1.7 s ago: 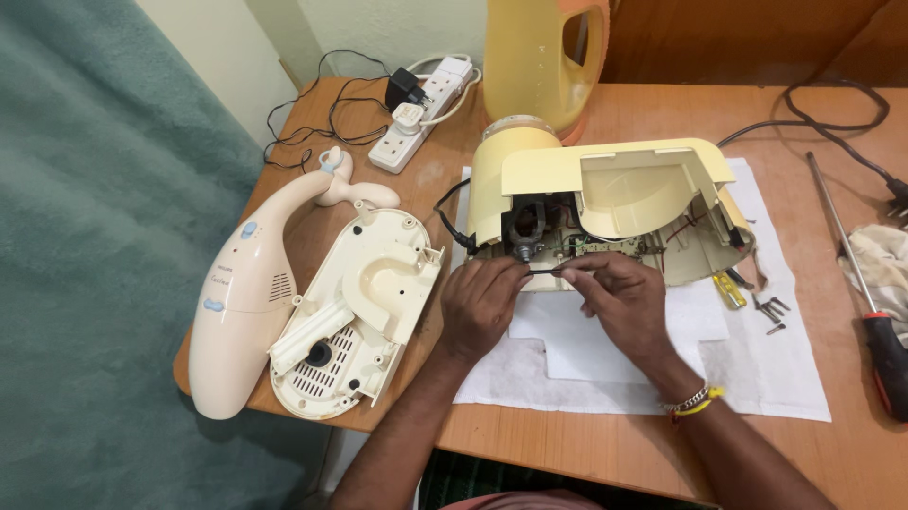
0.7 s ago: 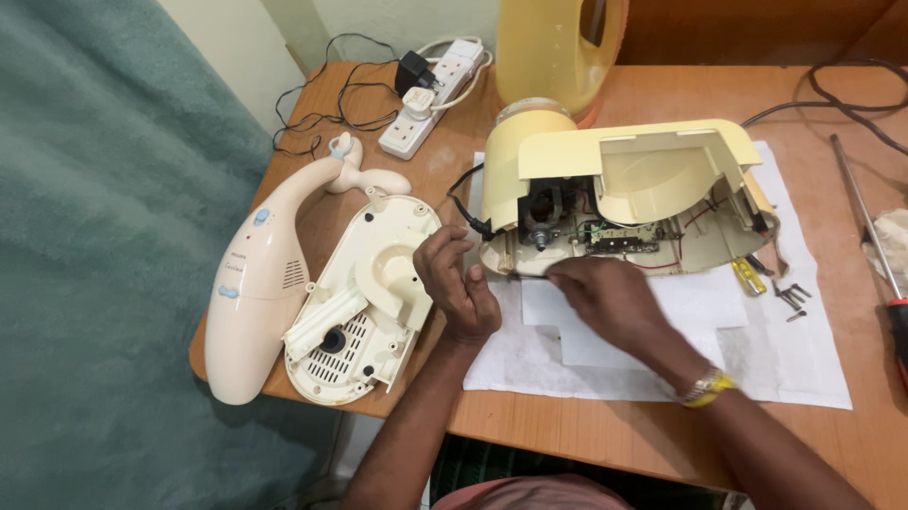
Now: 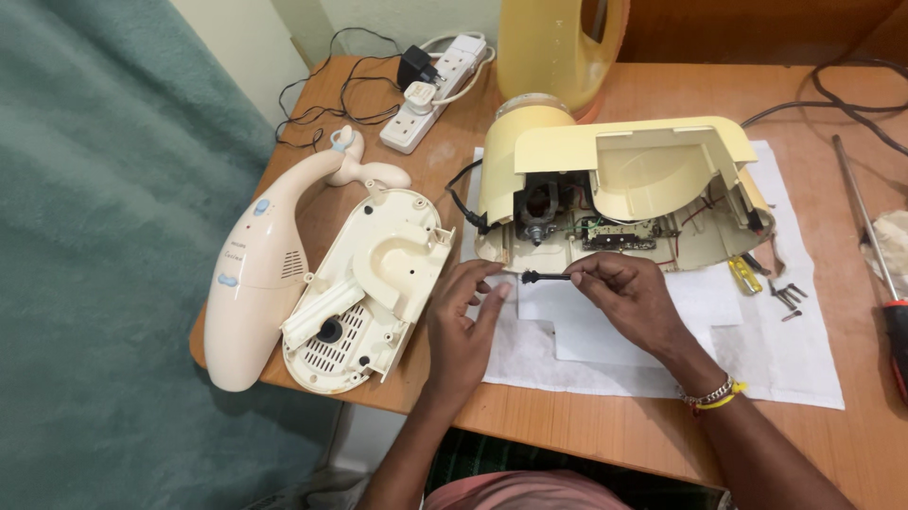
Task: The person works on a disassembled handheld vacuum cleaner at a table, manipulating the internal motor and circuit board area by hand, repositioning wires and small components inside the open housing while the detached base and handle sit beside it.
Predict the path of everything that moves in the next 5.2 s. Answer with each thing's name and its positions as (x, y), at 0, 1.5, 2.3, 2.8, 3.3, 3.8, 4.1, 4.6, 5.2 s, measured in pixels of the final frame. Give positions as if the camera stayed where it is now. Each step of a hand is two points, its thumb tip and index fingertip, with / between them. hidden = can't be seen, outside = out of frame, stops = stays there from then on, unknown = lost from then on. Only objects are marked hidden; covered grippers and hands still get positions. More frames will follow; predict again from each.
small black cleaning brush: (548, 276) (573, 250) (557, 248) (567, 252) (532, 280) (523, 248) (561, 258) (553, 251) (568, 259)
left hand: (507, 288)/(499, 265) (467, 355)/(456, 321) (541, 221)/(530, 194) (495, 226)/(486, 197) (491, 223)/(492, 189) (477, 237)/(485, 195) (492, 235)/(495, 202) (495, 232)/(498, 204) (501, 231)/(502, 204)
right hand: (576, 279)/(570, 281) (600, 263)/(598, 250) (579, 268)/(565, 259) (576, 263)/(576, 253) (549, 276)/(544, 267) (537, 267)/(532, 252) (568, 270)/(563, 262) (576, 288)/(554, 266) (580, 276)/(573, 268)

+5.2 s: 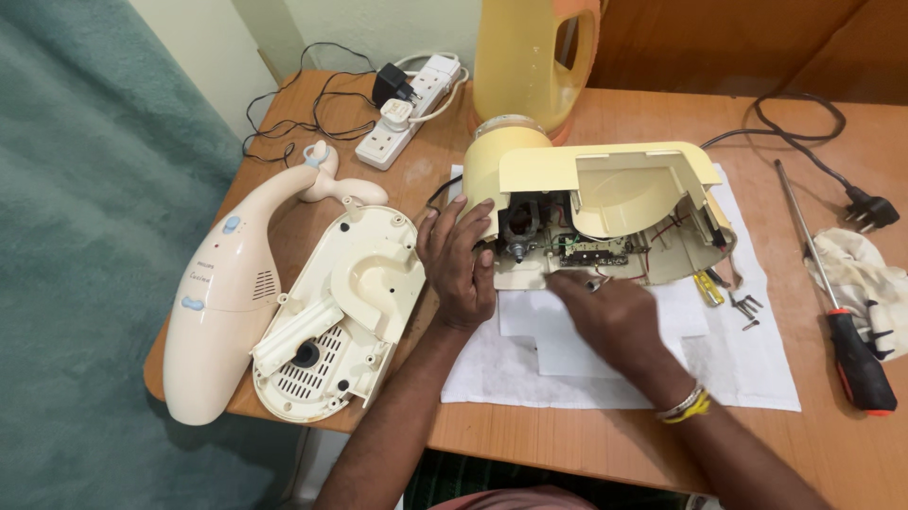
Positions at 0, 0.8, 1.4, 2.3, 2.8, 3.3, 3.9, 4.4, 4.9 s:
small black cleaning brush: (548, 275) (546, 255) (551, 262) (559, 221) stops
left hand: (486, 249)/(486, 222) (485, 250)/(481, 220) (484, 250)/(480, 220) (487, 246)/(483, 219) (488, 248)/(483, 219) (489, 247)/(485, 221) (489, 247)/(486, 220) (488, 247)/(485, 218) (486, 250)/(463, 214)
right hand: (560, 291)/(553, 284) (563, 277)/(558, 268) (563, 269)/(578, 281) (566, 250)/(561, 242) (562, 251)/(557, 246) (568, 250)/(564, 241) (564, 251)/(560, 247) (567, 251)/(566, 247) (576, 241)/(573, 230)

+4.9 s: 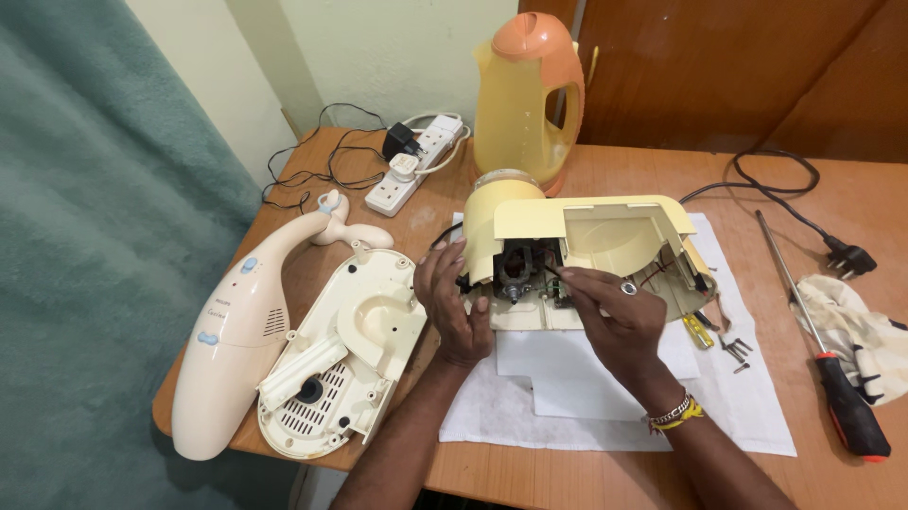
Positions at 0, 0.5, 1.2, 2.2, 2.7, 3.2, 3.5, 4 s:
small black cleaning brush: (552, 269) (527, 259) (492, 297) (488, 297) (487, 296) (490, 302) (490, 315) (545, 309)
right hand: (568, 285)/(565, 275) (544, 280)/(538, 269) (519, 326)/(495, 308) (503, 321)/(494, 309) (504, 323)/(494, 312) (503, 328)/(497, 317) (500, 330)/(493, 324) (558, 330)/(557, 324)

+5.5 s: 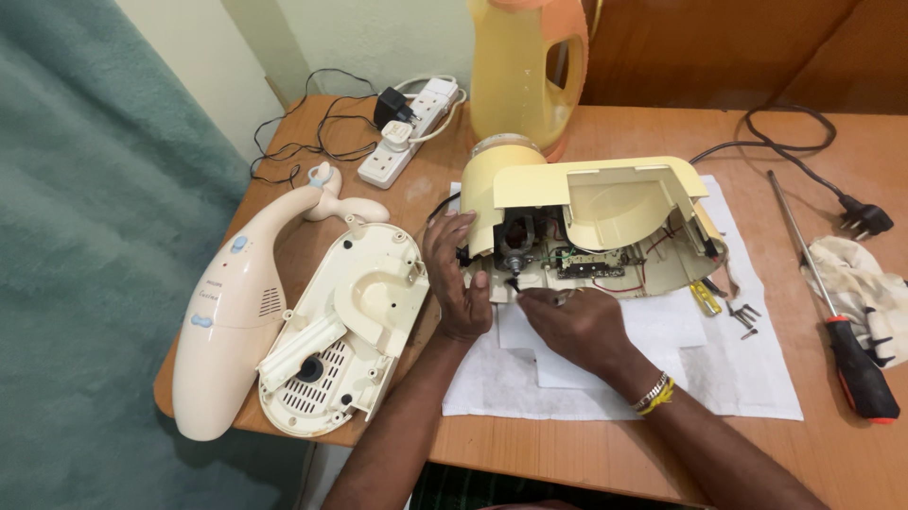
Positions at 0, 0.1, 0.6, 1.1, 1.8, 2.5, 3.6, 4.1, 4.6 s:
small black cleaning brush: (515, 286) (533, 281) (553, 275) (525, 254) (542, 254) (496, 277) (541, 277) (532, 277) (524, 285)
right hand: (534, 308)/(526, 299) (546, 296)/(544, 288) (570, 274)/(567, 267) (548, 265)/(533, 257) (560, 253)/(562, 251) (522, 307)/(502, 292) (561, 303)/(545, 293) (541, 298)/(535, 292) (541, 300)/(541, 295)

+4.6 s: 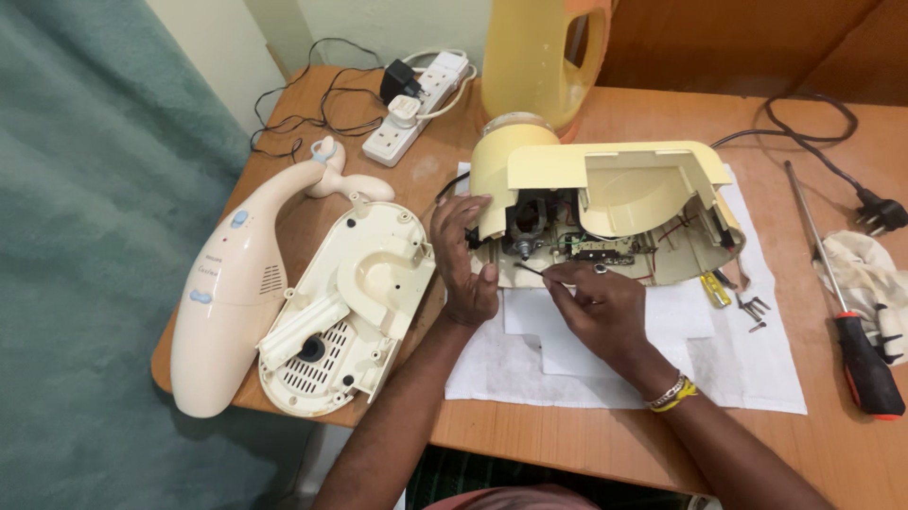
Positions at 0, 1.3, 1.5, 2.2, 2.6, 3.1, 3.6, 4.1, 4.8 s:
small black cleaning brush: (532, 271) (523, 266) (517, 260) (549, 268) (538, 249) (509, 271) (506, 278) (501, 270) (497, 265)
left hand: (494, 263)/(474, 208) (493, 264)/(474, 207) (493, 263)/(474, 206) (492, 260)/(478, 207) (494, 260)/(478, 207) (488, 273)/(470, 208) (487, 271)/(469, 206) (487, 278)/(469, 207) (485, 281)/(466, 208)
right hand: (549, 286)/(549, 280) (536, 286)/(531, 280) (529, 286)/(519, 274) (569, 284)/(565, 274) (555, 280)/(543, 261) (528, 293)/(518, 280) (522, 265)/(514, 258) (510, 276)/(507, 264) (508, 271)/(505, 260)

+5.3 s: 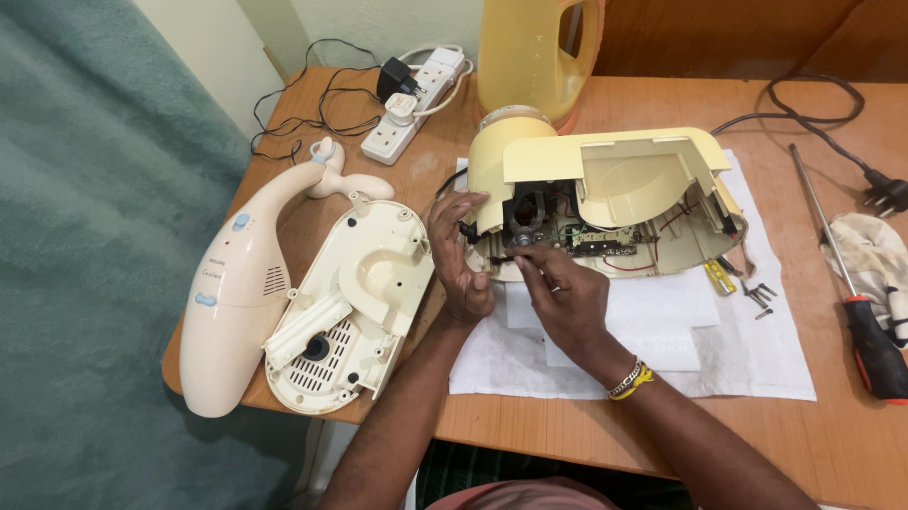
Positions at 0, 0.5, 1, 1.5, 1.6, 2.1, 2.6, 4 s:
small black cleaning brush: (505, 259) (501, 261) (502, 267) (490, 278) (503, 277) (500, 281) (491, 258) (583, 251)
left hand: (485, 275)/(466, 202) (483, 275)/(464, 203) (472, 271)/(459, 202) (461, 269)/(464, 207) (462, 268)/(465, 205) (463, 266)/(467, 208) (463, 267)/(469, 209) (542, 303)/(533, 268)
right hand: (518, 260)/(518, 248) (510, 265)/(509, 255) (515, 266)/(513, 257) (508, 290)/(503, 279) (512, 288)/(513, 281) (512, 284)/(508, 275) (505, 268)/(500, 259) (601, 254)/(592, 239)

